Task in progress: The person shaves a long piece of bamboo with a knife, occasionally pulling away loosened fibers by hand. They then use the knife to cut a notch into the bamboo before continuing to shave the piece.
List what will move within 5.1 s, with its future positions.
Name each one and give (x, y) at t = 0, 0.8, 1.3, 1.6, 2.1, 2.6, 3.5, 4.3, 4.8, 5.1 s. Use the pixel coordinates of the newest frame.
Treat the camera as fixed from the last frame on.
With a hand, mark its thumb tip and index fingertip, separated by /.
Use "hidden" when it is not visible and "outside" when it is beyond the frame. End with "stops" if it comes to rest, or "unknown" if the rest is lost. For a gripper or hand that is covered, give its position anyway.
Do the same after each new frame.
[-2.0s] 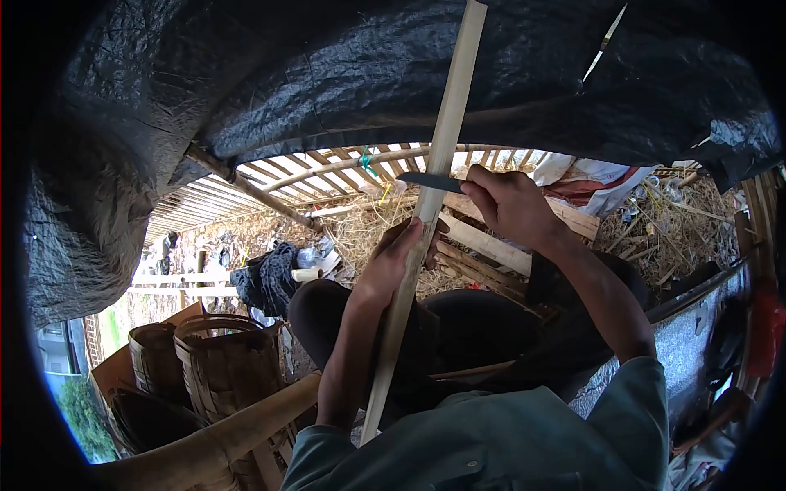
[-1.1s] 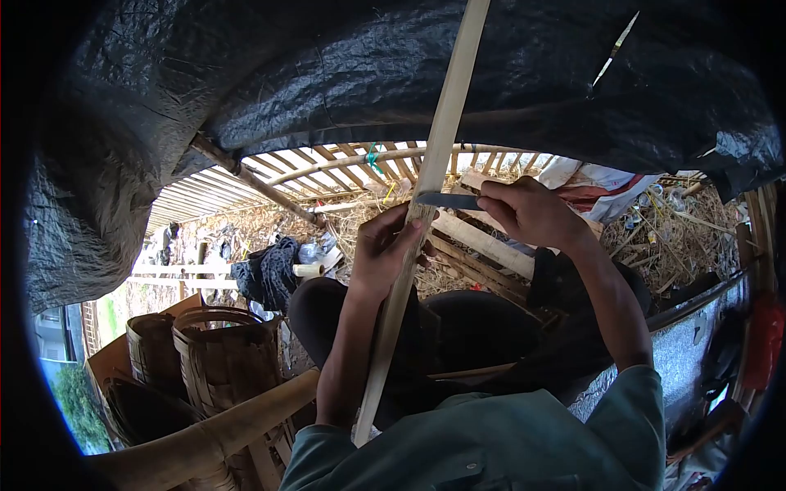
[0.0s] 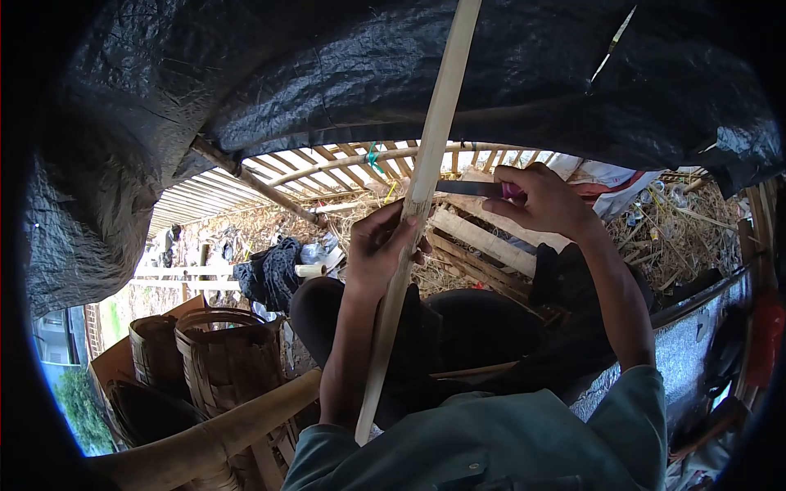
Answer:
long bamboo strip: (418, 210) (418, 209) (421, 205) (423, 204) (420, 192) (397, 199) (431, 209) (422, 205) (429, 213) (431, 213)
knife with pink handle: (491, 190) (471, 159) (434, 221) (439, 223) (437, 202) (546, 113) (501, 113) (458, 157) (440, 224) (439, 229)
left hand: (416, 218)/(420, 200) (424, 224)/(427, 218) (425, 230)/(428, 225) (428, 232)/(431, 233) (426, 216)/(428, 219) (406, 214)/(411, 213) (435, 239)/(434, 249) (431, 237)/(432, 244) (433, 239)/(435, 249) (436, 241)/(439, 246)
right hand: (490, 201)/(503, 193) (491, 180)/(484, 166) (448, 237)/(452, 228) (442, 233)/(461, 227) (436, 216)/(463, 206) (551, 124)/(556, 137) (506, 122)/(524, 138) (461, 169)/(481, 173) (446, 235)/(464, 224) (442, 243)/(463, 232)

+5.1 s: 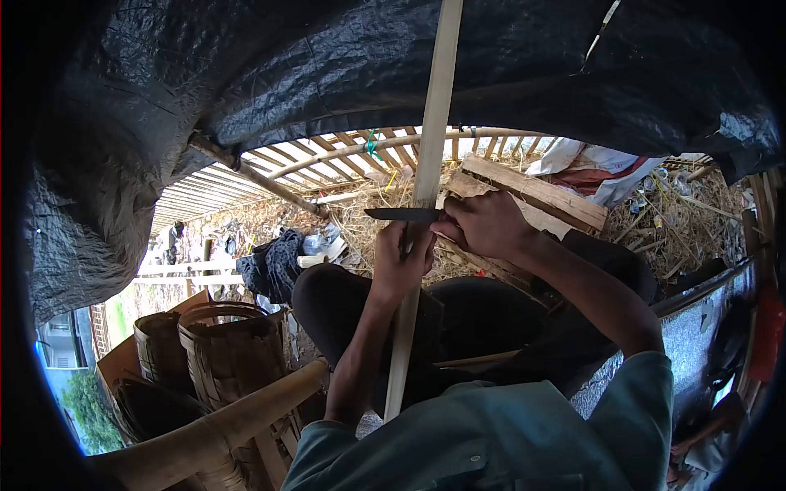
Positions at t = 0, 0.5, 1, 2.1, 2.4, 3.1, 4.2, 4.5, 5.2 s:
long bamboo strip: (425, 199) (425, 195) (421, 197) (424, 203) (425, 200) (417, 207) (366, 211) (405, 206) (386, 217)
knife with pink handle: (434, 215) (437, 207) (437, 216) (431, 188) (433, 193) (445, 196) (583, 65) (470, 140) (549, 89)
left hand: (430, 227)/(434, 232) (429, 225)/(430, 232) (426, 227)/(427, 236) (429, 228)/(426, 239) (430, 226)/(433, 234) (423, 225)/(427, 233) (371, 218)/(376, 239) (409, 211)/(415, 235) (391, 237)/(396, 254)
right hand: (436, 229)/(459, 217) (434, 221)/(463, 210) (435, 227)/(462, 217) (433, 207)/(434, 193) (443, 200)/(440, 187) (446, 213)/(469, 200) (583, 70)/(596, 98) (479, 153)/(491, 147) (547, 87)/(563, 105)

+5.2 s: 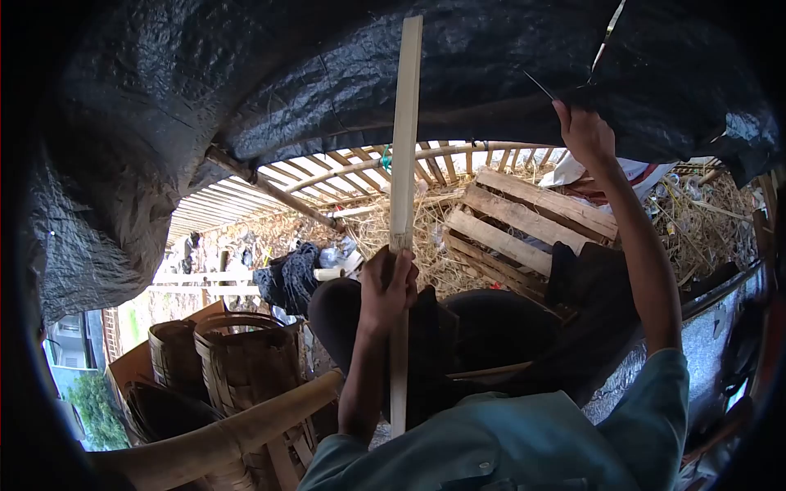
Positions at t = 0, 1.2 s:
long bamboo strip: (400, 231) (426, 193)
knife with pink handle: (556, 102) (438, 207)
left hand: (406, 250)/(410, 267) (433, 214)/(437, 220)
right hand: (553, 100)/(570, 117) (435, 211)/(459, 203)

